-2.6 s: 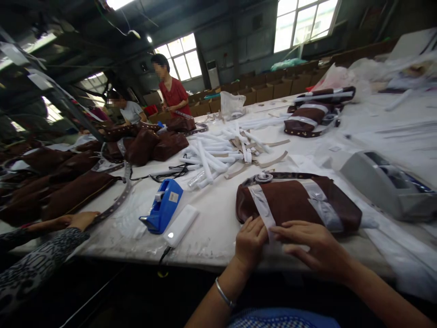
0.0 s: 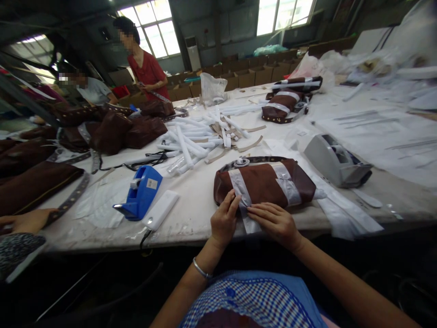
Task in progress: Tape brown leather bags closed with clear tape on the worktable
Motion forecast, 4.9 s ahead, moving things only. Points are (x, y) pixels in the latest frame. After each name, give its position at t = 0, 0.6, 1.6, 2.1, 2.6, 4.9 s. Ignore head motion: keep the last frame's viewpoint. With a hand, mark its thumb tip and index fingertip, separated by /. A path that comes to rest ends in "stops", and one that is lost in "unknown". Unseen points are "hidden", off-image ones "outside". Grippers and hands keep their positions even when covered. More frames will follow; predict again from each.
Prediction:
left hand: (231, 209)/(240, 196) (235, 208)/(244, 198) (235, 212)/(245, 201) (238, 210)/(244, 201) (240, 211)/(244, 207) unknown
right hand: (259, 218)/(248, 215) (251, 209)/(243, 202) (268, 238)/(253, 233) (260, 241)/(249, 240) (261, 221)/(248, 220) unknown

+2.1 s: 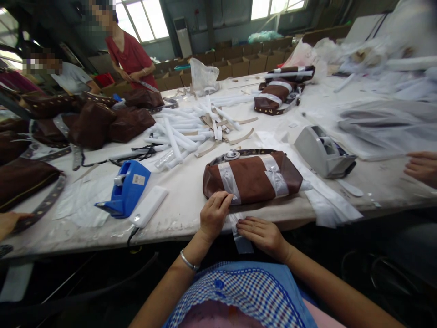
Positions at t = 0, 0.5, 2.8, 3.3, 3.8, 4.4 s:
translucent white wrapping strip: (230, 186) (230, 187) hidden (225, 166) (230, 186) (228, 184)
right hand: (248, 234)/(237, 233) (248, 215)/(235, 214) unknown

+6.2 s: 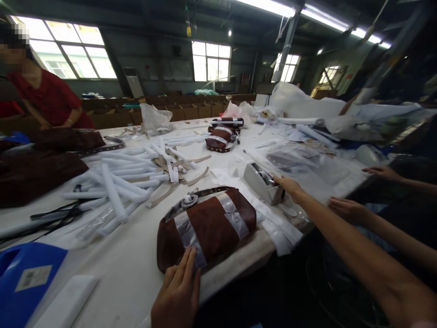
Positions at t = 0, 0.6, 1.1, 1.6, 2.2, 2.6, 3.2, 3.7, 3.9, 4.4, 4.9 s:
brown leather handbag: (208, 228) (208, 228) (208, 228) (208, 228) (208, 228) (208, 228) (208, 228) (211, 225) (212, 224) (210, 236) (202, 235)
translucent white wrapping strip: (188, 238) (189, 238) (190, 238) (188, 238) (188, 242) (187, 241) (189, 246) (188, 236) (188, 236) (172, 250) (168, 239)
piece of clear tape: hidden (285, 188) (288, 196) (273, 226) (186, 239) (191, 241) hidden hidden hidden hidden hidden
left hand: (193, 268)/(196, 247) (194, 269)/(198, 249) (194, 271)/(198, 251) (191, 265)/(185, 243) (187, 267)/(179, 243) (189, 271)/(193, 247) (189, 282)/(199, 259) (206, 226)/(201, 208) (203, 227)/(200, 209) (154, 238)/(146, 221) (130, 221)/(131, 215)

